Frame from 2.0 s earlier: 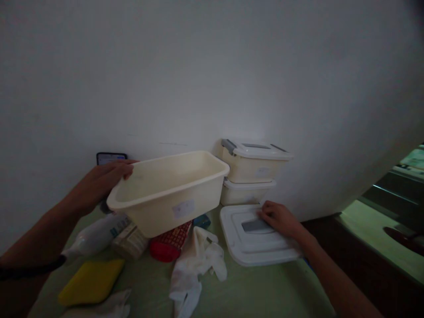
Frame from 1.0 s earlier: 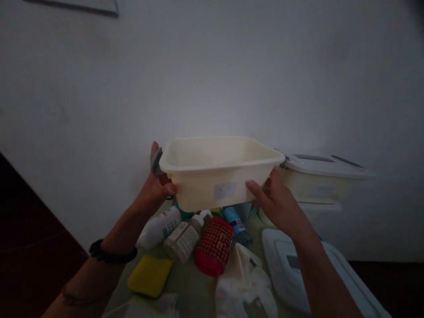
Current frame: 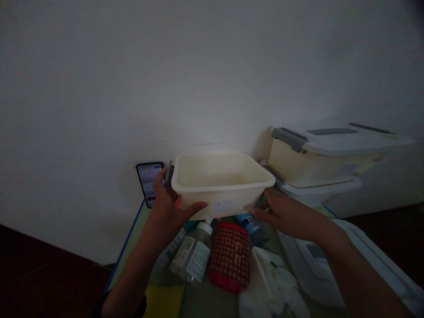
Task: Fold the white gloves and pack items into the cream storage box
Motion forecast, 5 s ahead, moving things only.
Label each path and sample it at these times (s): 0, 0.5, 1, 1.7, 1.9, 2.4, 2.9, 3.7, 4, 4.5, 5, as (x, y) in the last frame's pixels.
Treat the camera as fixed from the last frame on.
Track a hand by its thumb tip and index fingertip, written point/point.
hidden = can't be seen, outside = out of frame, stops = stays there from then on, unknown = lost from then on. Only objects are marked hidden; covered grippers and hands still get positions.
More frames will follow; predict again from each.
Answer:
cream plastic storage box: (221, 184) (239, 197) (241, 195) (247, 191) stops
roll of red bags in printed wrapper: (230, 255) (230, 255) (226, 261) (230, 273) (261, 264) (312, 203) (273, 188) (290, 196) (288, 199) (282, 201) (269, 195)
left hand: (203, 202)/(166, 168) (217, 215)/(194, 187) (217, 215)/(196, 186) unknown
right hand: (250, 209)/(253, 203) (252, 258)/(241, 243) (248, 274)/(218, 228) (252, 305)/(233, 252) (287, 312)/(258, 235) (322, 229)/(327, 179) (326, 196)/(282, 162) (338, 227)/(297, 166) (334, 240)/(291, 173) (320, 237)/(288, 198) (315, 219)/(276, 202)

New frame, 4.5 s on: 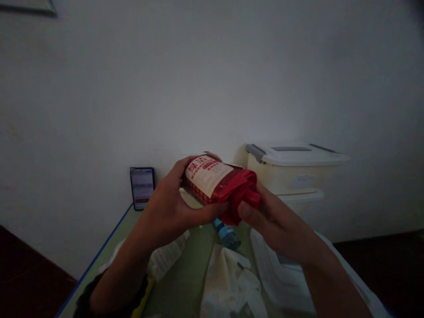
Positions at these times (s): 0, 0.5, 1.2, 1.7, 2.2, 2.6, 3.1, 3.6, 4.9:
roll of red bags in printed wrapper: (219, 185) (212, 182) (209, 181) (213, 185) (213, 189) (213, 192) (212, 195) (215, 190) (220, 189)
left hand: (221, 205)/(208, 161) (221, 198)/(206, 158) (211, 196)/(203, 157) (206, 190)/(208, 158) (203, 189)/(204, 163) (198, 184)/(203, 164) (197, 186)/(196, 172) (202, 202)/(190, 169) (208, 196)/(192, 180)
right hand: (234, 206)/(220, 183) (235, 196)/(223, 191) (240, 189)/(242, 186) (243, 193)/(247, 193) (244, 198)/(251, 199) (248, 206)/(258, 206) (254, 200)/(260, 200) (250, 185)/(253, 185) (254, 192)/(259, 193)

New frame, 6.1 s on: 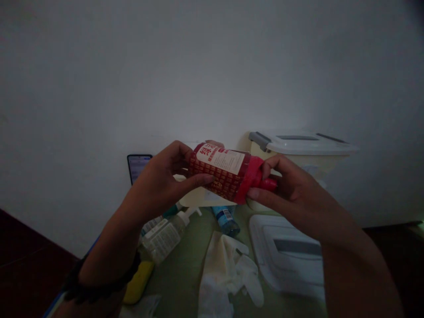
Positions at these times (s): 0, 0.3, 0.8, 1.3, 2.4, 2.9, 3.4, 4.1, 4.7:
roll of red bags in printed wrapper: (226, 170) (227, 171) (217, 176) (215, 175) (204, 159) (208, 159) (212, 163) (214, 160) (225, 146)
left hand: (213, 181)/(195, 167) (214, 181)/(196, 168) (220, 194)/(199, 134) (221, 199)/(198, 133) (205, 177)/(184, 123) (213, 183)/(197, 126) (219, 185)/(203, 125) (221, 183)/(200, 120) (207, 144)/(211, 133)
right hand: (249, 191)/(263, 180) (250, 190)/(265, 181) (239, 197)/(256, 190) (235, 201)/(243, 198) (243, 190)/(248, 185) (231, 191)/(235, 183) (229, 187)/(233, 176) (240, 189)/(246, 182) (217, 196)/(246, 138)

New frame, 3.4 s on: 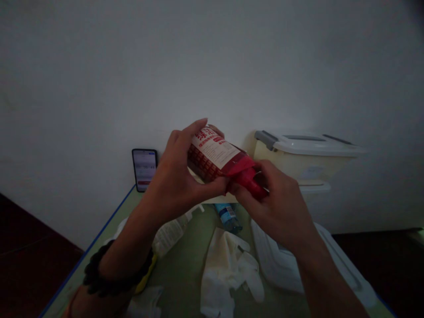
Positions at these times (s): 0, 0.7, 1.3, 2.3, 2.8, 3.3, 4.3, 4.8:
roll of red bags in printed wrapper: (219, 160) (222, 158) (234, 143) (231, 200) (250, 212) (251, 228) (240, 173) (246, 176)
left hand: (226, 182)/(212, 122) (229, 181)/(209, 117) (217, 141)/(219, 130) (219, 226)/(219, 148) (221, 197)/(229, 142) (217, 243)/(229, 193) (202, 199)/(200, 169) (203, 198)/(207, 170)
right hand: (235, 185)/(239, 174) (247, 187)/(252, 180) (225, 193)/(256, 136) (235, 173)/(223, 167) (235, 199)/(228, 179) (228, 248)/(223, 206) (252, 175)/(273, 151) (242, 201)/(249, 147)

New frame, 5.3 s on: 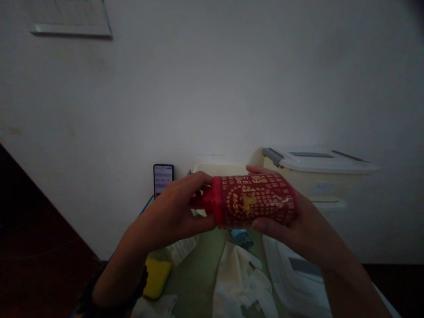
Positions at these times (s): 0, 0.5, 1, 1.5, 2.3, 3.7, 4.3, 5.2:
roll of red bags in printed wrapper: (252, 200) (254, 204) (274, 192) (275, 193) (279, 186) (271, 191) (268, 197) (269, 198)
left hand: (219, 216)/(218, 197) (220, 221)/(219, 197) (214, 213)/(224, 189) (206, 210)/(213, 192) (214, 195)/(212, 191) (204, 208)/(203, 200) (208, 226)/(216, 214) (210, 223)/(214, 210)
right hand: (248, 223)/(250, 170) (254, 228)/(256, 163) (282, 186)/(270, 173) (293, 178)/(280, 169) (284, 185)/(277, 176) (283, 184)/(271, 175) (283, 188)/(270, 174) (284, 191)/(269, 178)

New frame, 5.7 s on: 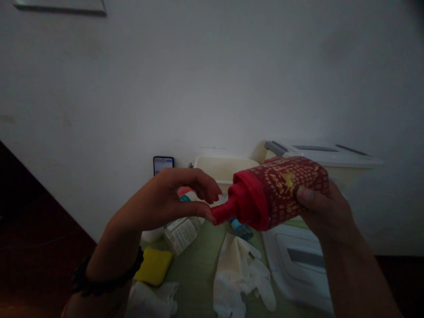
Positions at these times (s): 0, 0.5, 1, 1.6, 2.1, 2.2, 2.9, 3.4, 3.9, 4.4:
roll of red bags in printed wrapper: (278, 192) (277, 184) (276, 187) (279, 184) (278, 178) (281, 176) (274, 182) (262, 185) (260, 187) (259, 190)
left hand: (216, 216)/(218, 200) (213, 199)/(217, 194) (214, 200)/(222, 192) (219, 198)/(228, 191) (220, 199)/(235, 174) (223, 198)/(237, 173) (237, 197)/(236, 181) (235, 209)/(230, 189) (237, 208)/(219, 178) (239, 208)/(217, 180)
right hand: (293, 185)/(274, 180) (288, 187)/(276, 164) (296, 186)/(276, 170) (296, 184)/(276, 172) (277, 184)/(280, 169) (280, 181)/(283, 163) (280, 186)/(293, 146) (287, 164)/(269, 159) (285, 170)/(272, 156) (280, 171)/(267, 160)

